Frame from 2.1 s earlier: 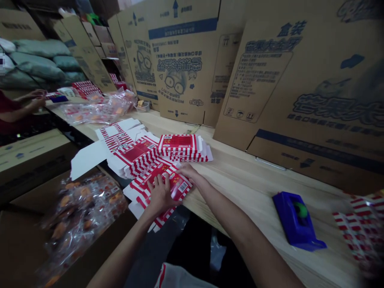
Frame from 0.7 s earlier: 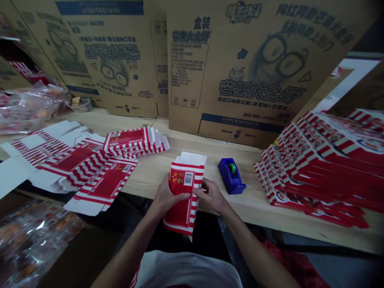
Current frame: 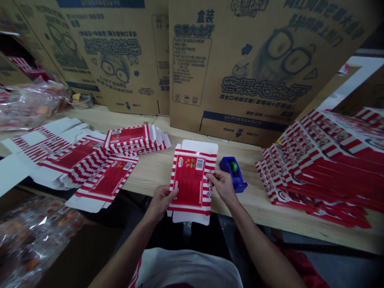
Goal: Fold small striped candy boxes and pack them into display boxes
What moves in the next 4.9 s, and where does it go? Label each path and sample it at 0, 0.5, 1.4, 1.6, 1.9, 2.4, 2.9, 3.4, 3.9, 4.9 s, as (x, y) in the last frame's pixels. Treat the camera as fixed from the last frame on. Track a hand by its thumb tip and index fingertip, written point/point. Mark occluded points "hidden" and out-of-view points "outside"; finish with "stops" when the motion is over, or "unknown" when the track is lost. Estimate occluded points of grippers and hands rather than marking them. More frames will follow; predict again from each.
red-and-white striped candy box: (192, 183) (192, 199) (191, 230) (191, 232) (190, 232) (192, 234) (195, 230) (178, 218) (174, 228) (127, 138)
left hand: (180, 186)/(181, 189) (178, 188)/(178, 179) (182, 193)/(181, 187) (182, 196)/(180, 197) (183, 195)/(183, 194) (183, 200)/(180, 203) (188, 197)/(187, 194) (193, 184)/(190, 185) (200, 198)/(198, 198) (117, 156)/(99, 151)
right hand: (205, 175)/(204, 177) (207, 187)/(205, 187) (206, 198)/(204, 189) (206, 199)/(204, 199) (203, 197)/(203, 195) (206, 204)/(205, 203) (240, 178)/(241, 180) (244, 191)/(244, 195) (199, 204)/(206, 206) (154, 179)/(157, 181)

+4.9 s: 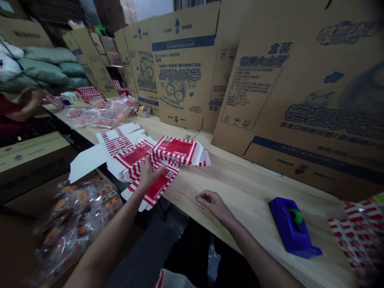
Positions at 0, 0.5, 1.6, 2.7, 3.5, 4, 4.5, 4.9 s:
red-and-white striped candy box: (156, 184) (178, 204) (227, 220) (230, 274) (228, 280) (229, 281) (234, 284) (230, 255)
left hand: (166, 165)/(153, 156) (193, 221)/(185, 195) (221, 211)/(216, 211) (219, 229)/(218, 214) (223, 233)/(222, 233) (225, 238)/(224, 238) (227, 239)/(225, 233) (232, 213)/(228, 208)
right hand: (196, 198)/(197, 200) (185, 186)/(190, 183) (239, 225)/(236, 223) (250, 239)/(249, 227) (249, 250)/(249, 251) (250, 254)/(250, 254) (312, 237)/(313, 240) (321, 256)/(315, 257)

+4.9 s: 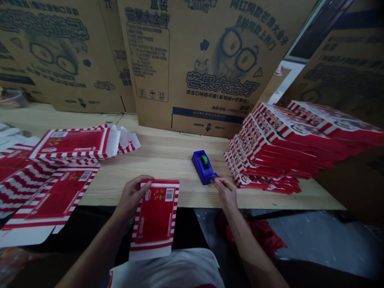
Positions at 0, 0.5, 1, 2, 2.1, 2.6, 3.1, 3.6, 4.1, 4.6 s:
red-and-white striped candy box: (155, 216) (148, 227) (149, 243) (80, 133) stops
red-and-white striped candy box: (54, 197) (54, 197) (54, 197) (51, 201) (54, 201) (57, 203) (63, 207) (75, 202) (143, 213) (151, 201)
left hand: (152, 182)/(153, 179) (171, 190)/(169, 190) (170, 214)/(175, 212) unknown
right hand: (215, 178)/(214, 180) (182, 199)/(185, 203) (184, 222)/(167, 214) (66, 186)/(70, 177) (62, 188)/(66, 173) (82, 181)/(86, 169) (77, 181)/(83, 170) (93, 201)/(104, 187) (158, 207)/(155, 189) (160, 197)/(161, 182)

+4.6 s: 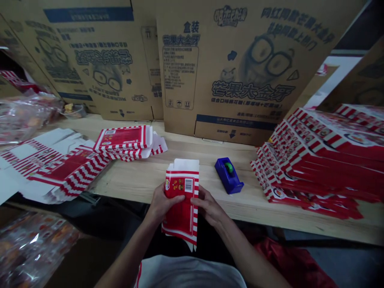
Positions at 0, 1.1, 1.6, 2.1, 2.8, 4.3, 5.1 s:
red-and-white striped candy box: (181, 202) (183, 194) (185, 227) (187, 231) (189, 236) (194, 241) (202, 223)
left hand: (185, 196)/(178, 185) (177, 200)/(181, 203) (176, 197)/(179, 192) (175, 199)/(177, 197) (180, 203)/(180, 207) (181, 204)/(180, 204) (189, 188)/(186, 185)
right hand: (189, 200)/(188, 186) (199, 185)/(201, 196) (201, 197)/(204, 201) (204, 199)/(202, 195) (205, 205)/(204, 205) (221, 195)/(219, 188) (241, 190)/(241, 193)

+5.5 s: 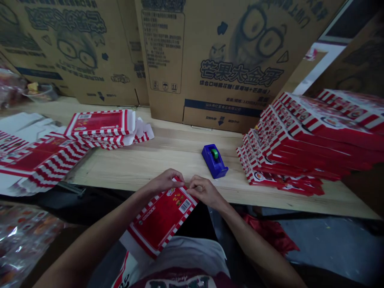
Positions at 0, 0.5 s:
red-and-white striped candy box: (161, 218) (153, 231)
left hand: (185, 184)/(183, 186) (173, 204)/(175, 199)
right hand: (187, 189)/(192, 194) (182, 201)/(169, 202)

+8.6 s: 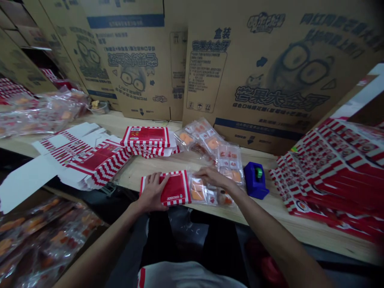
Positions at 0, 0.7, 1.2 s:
red-and-white striped candy box: (166, 189) (183, 204) (199, 239)
left hand: (167, 206)/(168, 174) (180, 224)/(180, 189) (194, 222)/(183, 195)

